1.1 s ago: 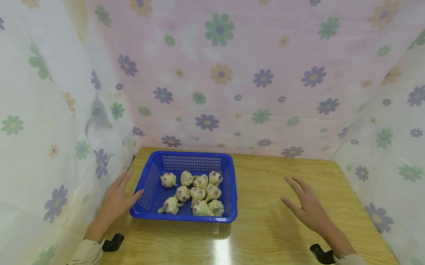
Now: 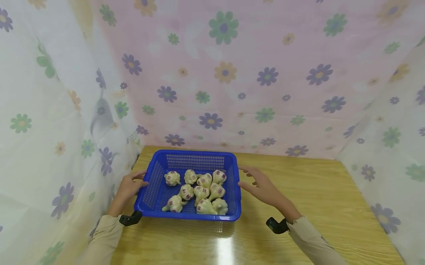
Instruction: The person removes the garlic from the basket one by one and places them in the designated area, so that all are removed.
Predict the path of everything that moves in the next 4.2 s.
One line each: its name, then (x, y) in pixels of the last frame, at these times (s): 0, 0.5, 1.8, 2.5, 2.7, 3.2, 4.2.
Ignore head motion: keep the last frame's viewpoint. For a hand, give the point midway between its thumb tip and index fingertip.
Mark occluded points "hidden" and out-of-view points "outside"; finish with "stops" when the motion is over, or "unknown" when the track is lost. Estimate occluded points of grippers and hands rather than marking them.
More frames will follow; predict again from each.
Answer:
white garlic bulb with purple marks: (217, 191) (217, 191) (213, 191) (214, 187) (215, 186) (218, 177) (236, 168)
right hand: (244, 175) (228, 177) (214, 189) (218, 182) (220, 180) (221, 173) (238, 160)

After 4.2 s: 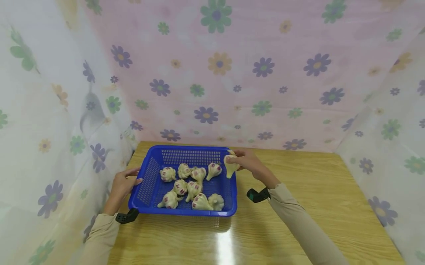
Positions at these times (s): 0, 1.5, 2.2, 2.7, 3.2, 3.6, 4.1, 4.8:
white garlic bulb with purple marks: (231, 163) (250, 171) (251, 176) stops
right hand: (234, 156) (255, 165) (256, 170) (256, 171) (257, 171) (259, 170) (262, 162) (250, 158)

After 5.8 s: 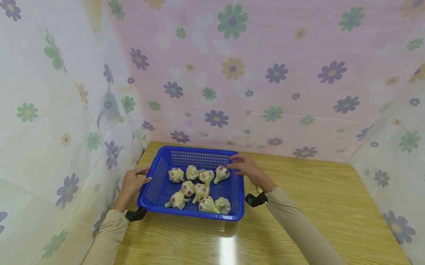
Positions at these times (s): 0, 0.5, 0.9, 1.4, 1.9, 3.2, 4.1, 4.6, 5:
white garlic bulb with purple marks: (222, 173) (222, 173) (220, 173) (217, 174) (216, 175) (217, 172) (223, 169) (233, 171) (241, 171)
right hand: (235, 162) (228, 161) (224, 167) (222, 169) (221, 171) (222, 166) (229, 162) (240, 164) (248, 164)

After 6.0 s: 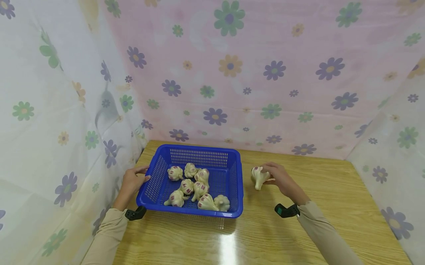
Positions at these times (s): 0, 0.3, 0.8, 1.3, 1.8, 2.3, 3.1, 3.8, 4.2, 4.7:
white garlic bulb with purple marks: (260, 175) (266, 177) (273, 178) (277, 179) stops
right hand: (267, 167) (274, 168) (280, 170) (284, 172) (283, 176) (281, 174) (281, 175) (282, 171) (278, 168) (273, 162)

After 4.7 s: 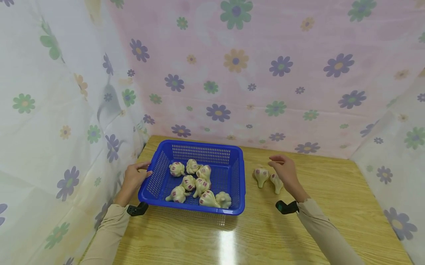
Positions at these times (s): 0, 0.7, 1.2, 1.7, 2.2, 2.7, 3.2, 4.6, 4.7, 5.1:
white garlic bulb with purple marks: (204, 172) (204, 172) (204, 172) (204, 172) (202, 173) (202, 172) (201, 173) (214, 164) (215, 164) (221, 164)
right hand: (276, 160) (248, 159) (229, 161) (216, 164) (207, 167) (208, 170) (206, 172) (219, 160) (221, 160) (228, 160)

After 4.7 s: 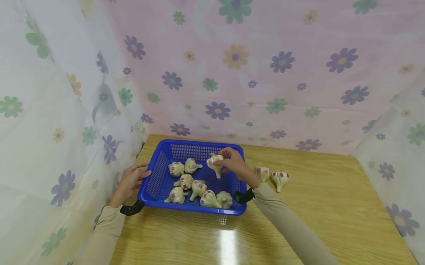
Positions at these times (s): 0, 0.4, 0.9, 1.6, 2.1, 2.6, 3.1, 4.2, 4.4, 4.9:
white garlic bulb with purple marks: (215, 163) (222, 163) (233, 163) (249, 163) (256, 167) (264, 171) (272, 172) (287, 171) (291, 170) (300, 174)
right hand: (222, 159) (229, 160) (241, 158) (258, 158) (264, 162) (274, 165) (282, 167) (298, 165) (302, 164) (308, 167)

